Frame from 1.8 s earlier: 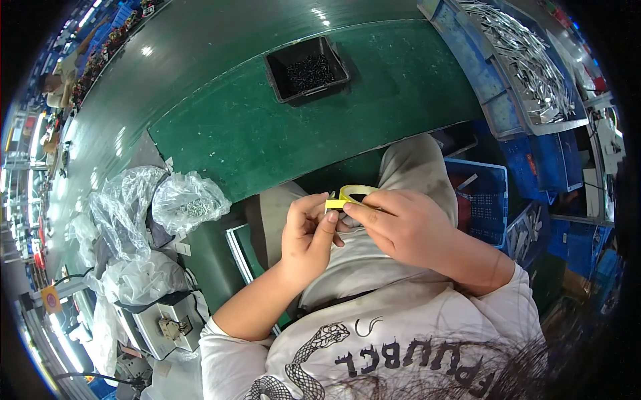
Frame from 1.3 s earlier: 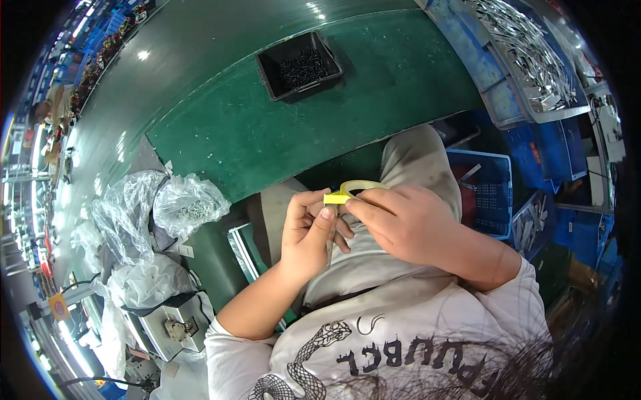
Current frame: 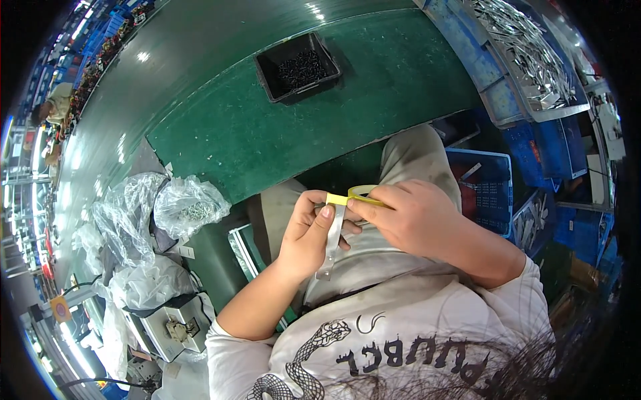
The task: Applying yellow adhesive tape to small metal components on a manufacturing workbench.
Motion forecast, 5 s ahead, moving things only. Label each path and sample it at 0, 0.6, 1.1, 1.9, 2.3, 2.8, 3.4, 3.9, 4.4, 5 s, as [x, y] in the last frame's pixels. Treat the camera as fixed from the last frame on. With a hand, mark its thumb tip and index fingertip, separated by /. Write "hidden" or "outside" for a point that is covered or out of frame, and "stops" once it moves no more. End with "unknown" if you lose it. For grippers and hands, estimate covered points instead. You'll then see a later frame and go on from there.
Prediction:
yellow tape roll: [371, 195] [367, 194] [363, 196] [364, 194] [372, 193] [379, 192] [379, 182] [384, 176] [385, 172] [378, 81]
flat silver metal strip: [332, 235] [329, 220] [329, 211] [334, 206] [337, 206] [331, 214] [330, 213] [331, 210] [330, 208] [323, 143]
left hand: [326, 207]/[334, 198] [348, 217]/[335, 206] [341, 216]/[329, 213] [334, 206]/[344, 219] [332, 208]/[344, 210] [322, 206]/[339, 207] [324, 207]/[343, 204] [325, 204]/[342, 200] [321, 201]/[340, 197] [316, 89]/[331, 109]
right hand: [377, 222]/[355, 205] [373, 219]/[351, 205] [369, 220]/[346, 207] [373, 216]/[349, 204] [379, 215]/[358, 202] [383, 214]/[362, 201] [381, 211]/[360, 197] [382, 207]/[361, 193] [380, 204]/[359, 191] [373, 103]/[350, 96]

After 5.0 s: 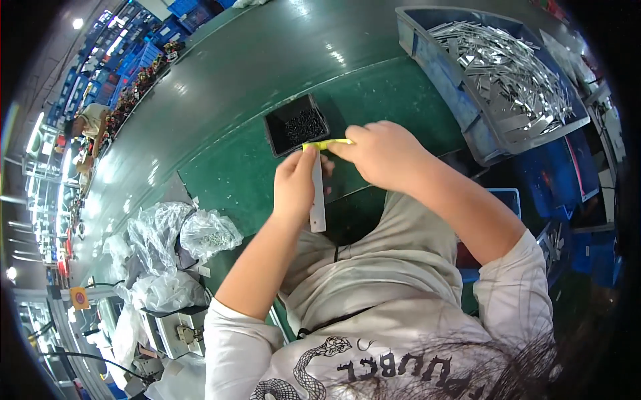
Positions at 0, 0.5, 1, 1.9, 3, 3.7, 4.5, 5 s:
yellow tape roll: [346, 142] [335, 102] [334, 102] [377, 109] stops
flat silver metal strip: [317, 190] [315, 145] [316, 142] [293, 202] [459, 249] hidden hidden hidden
left hand: [310, 146]/[324, 161] [309, 103]/[313, 124] [310, 104]/[311, 120] [274, 164]/[287, 185] [350, 259]/[351, 255] [336, 247]/[330, 245] [343, 253]/[340, 245] [287, 247]/[303, 246]
right hand: [357, 156]/[338, 150] [348, 108]/[330, 107] [344, 109]/[326, 108] [392, 190]/[384, 168] [460, 272]/[463, 267] [495, 106]/[503, 103] [542, 96]/[539, 104] [332, 246]/[333, 244]

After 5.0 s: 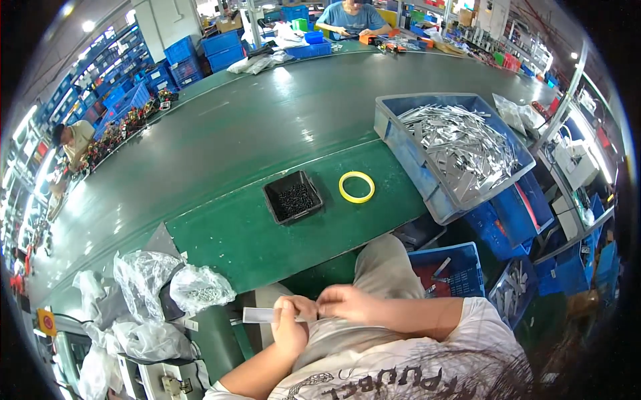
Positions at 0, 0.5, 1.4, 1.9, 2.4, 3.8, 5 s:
yellow tape roll: [357, 187] [355, 183] [345, 289] stops
flat silver metal strip: [272, 315] [286, 291] [307, 333] [309, 331] [311, 326] [313, 322] [316, 323]
left hand: [285, 302]/[298, 301] [307, 287]/[305, 293] [328, 318]/[324, 303] [326, 315]/[323, 302] [323, 310]/[319, 304] stops
right hand: [319, 302]/[320, 301] [342, 197]/[349, 190] [363, 305]/[354, 305] [359, 306]/[351, 304] stops

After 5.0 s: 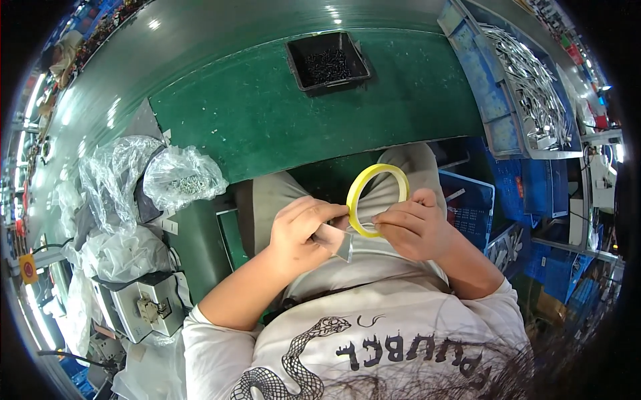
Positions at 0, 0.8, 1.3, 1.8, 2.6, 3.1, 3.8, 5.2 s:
yellow tape roll: [378, 200] [378, 204] [379, 206] [380, 210] [379, 208] [376, 214] [374, 209] [377, 216]
flat silver metal strip: [333, 240] [347, 251] [337, 253] [352, 252] [343, 254] [331, 238] [321, 233] [337, 235]
left hand: [340, 218]/[343, 210] [338, 237]/[340, 219] [336, 225]/[345, 213] [337, 232]/[345, 218] [337, 233]/[341, 226] [346, 233]/[337, 222] [343, 229]/[333, 219] [345, 228]/[335, 219]
right hand: [387, 228]/[382, 227] [387, 234]/[381, 232] [390, 234]/[384, 232] [395, 242]/[385, 234] [391, 240]/[383, 233] [388, 245]/[383, 241] [386, 241]/[380, 236] [385, 247]/[380, 242]

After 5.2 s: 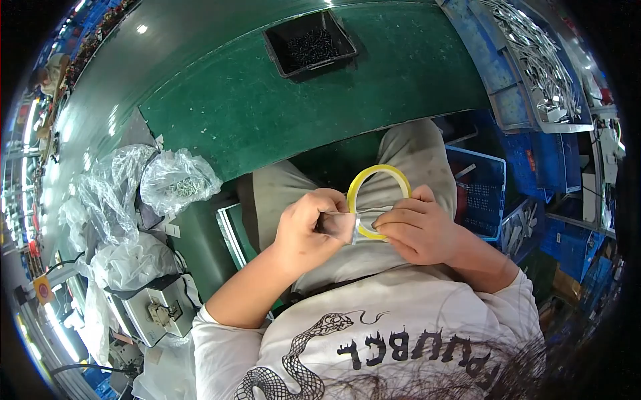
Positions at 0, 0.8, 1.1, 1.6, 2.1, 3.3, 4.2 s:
flat silver metal strip: [335, 226] [323, 231] [340, 222] [347, 217] [341, 218] [317, 214] [311, 214]

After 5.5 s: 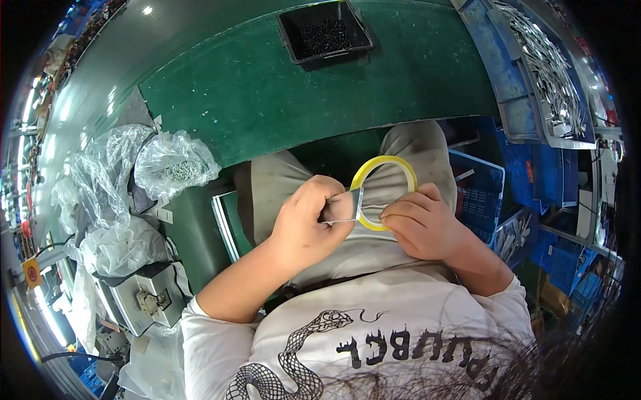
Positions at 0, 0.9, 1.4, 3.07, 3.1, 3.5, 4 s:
yellow tape roll: [384, 192] [385, 197] [382, 196] [381, 191] [381, 191] [380, 189] [372, 200]
flat silver metal strip: [340, 207] [345, 219] [343, 220] [353, 204] [353, 204] [351, 207] [349, 195]
left hand: [346, 207]/[337, 199] [348, 211]/[337, 205] [345, 208]/[334, 205] [341, 215]/[338, 202] [341, 215]/[338, 203] [340, 220]/[340, 212] [347, 220]/[348, 217]
right hand: [396, 225]/[386, 221] [395, 228]/[386, 226] [394, 228]/[385, 224] [393, 227]/[383, 223] [392, 226]/[383, 222] [392, 223]/[383, 218] [380, 236]/[374, 212]

